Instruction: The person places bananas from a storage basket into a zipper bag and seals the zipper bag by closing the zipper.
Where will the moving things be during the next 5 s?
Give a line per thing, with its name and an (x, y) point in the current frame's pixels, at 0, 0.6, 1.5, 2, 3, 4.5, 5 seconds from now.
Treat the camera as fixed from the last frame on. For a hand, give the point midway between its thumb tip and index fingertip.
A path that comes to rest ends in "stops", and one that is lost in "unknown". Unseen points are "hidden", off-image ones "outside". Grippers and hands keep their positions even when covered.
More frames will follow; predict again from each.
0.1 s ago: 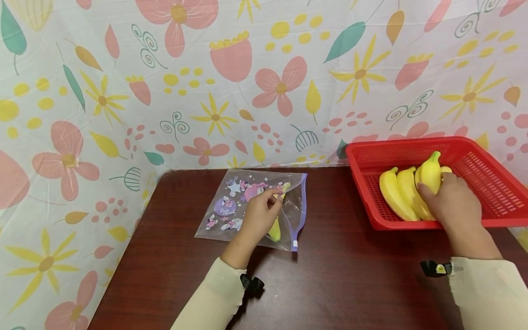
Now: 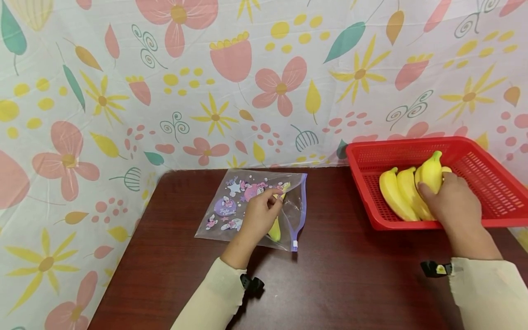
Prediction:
yellow banana: (431, 179) (439, 172) (434, 163) (417, 164) (386, 170) (328, 196) (317, 207)
right hand: (443, 182) (449, 174) (444, 162) (426, 162) (394, 170) (338, 198) (327, 210)

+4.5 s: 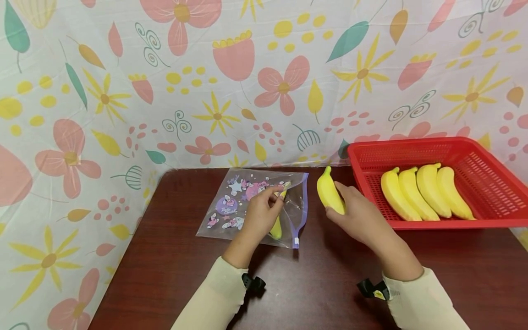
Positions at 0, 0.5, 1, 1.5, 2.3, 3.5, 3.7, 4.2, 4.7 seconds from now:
yellow banana: (330, 195) (318, 207) (304, 210) (300, 207) (295, 209) (294, 213) (293, 213) (289, 215) (287, 215)
right hand: (340, 197) (328, 210) (315, 213) (309, 208) (305, 206) (302, 208) stops

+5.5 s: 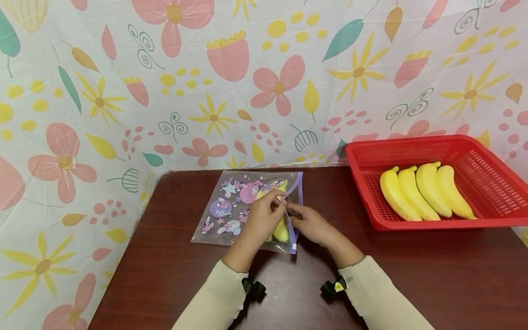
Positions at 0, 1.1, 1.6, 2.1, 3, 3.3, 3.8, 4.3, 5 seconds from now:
left hand: (295, 198) (291, 197) stops
right hand: (295, 211) (294, 214) (293, 215) (292, 215) (292, 215) (292, 215) (299, 208) (306, 197) (336, 188)

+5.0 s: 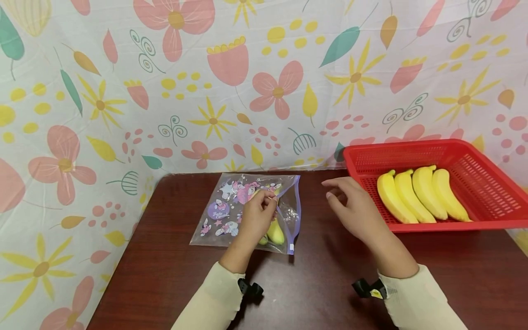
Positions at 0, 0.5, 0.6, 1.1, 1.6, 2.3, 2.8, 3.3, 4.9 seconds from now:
yellow banana: (389, 198) (389, 198) (389, 198) (389, 198) (389, 198) (384, 197) (382, 194) (379, 194) (372, 189)
right hand: (333, 190) (360, 186) (367, 186) (387, 187) (395, 189) (396, 193) (396, 194) (398, 199) (388, 199)

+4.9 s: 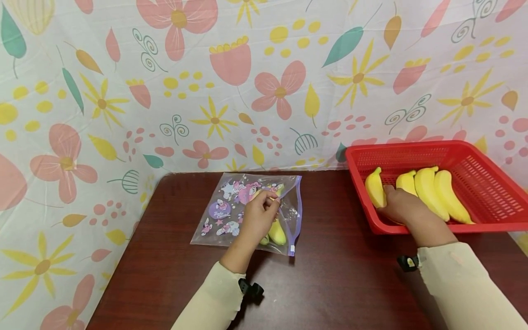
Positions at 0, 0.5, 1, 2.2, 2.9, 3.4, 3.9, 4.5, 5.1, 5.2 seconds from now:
yellow banana: (375, 191) hidden hidden (382, 167) (368, 164) (353, 169) (342, 173) (329, 185) (316, 196) (315, 198)

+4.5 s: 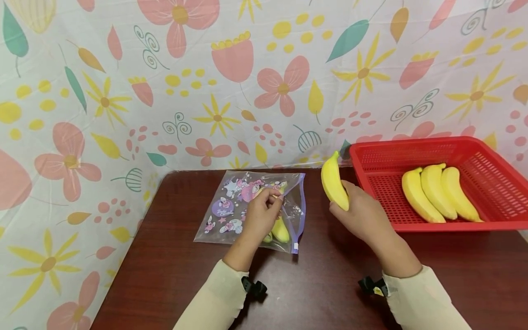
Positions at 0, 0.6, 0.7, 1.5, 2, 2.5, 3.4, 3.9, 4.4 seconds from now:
yellow banana: (333, 183) (320, 194) (318, 196) (313, 207) (306, 212) (300, 215) (296, 214) stops
right hand: (345, 196) (334, 205) (333, 206) (327, 219) (321, 224) (315, 227) (309, 221) (307, 220) (304, 219)

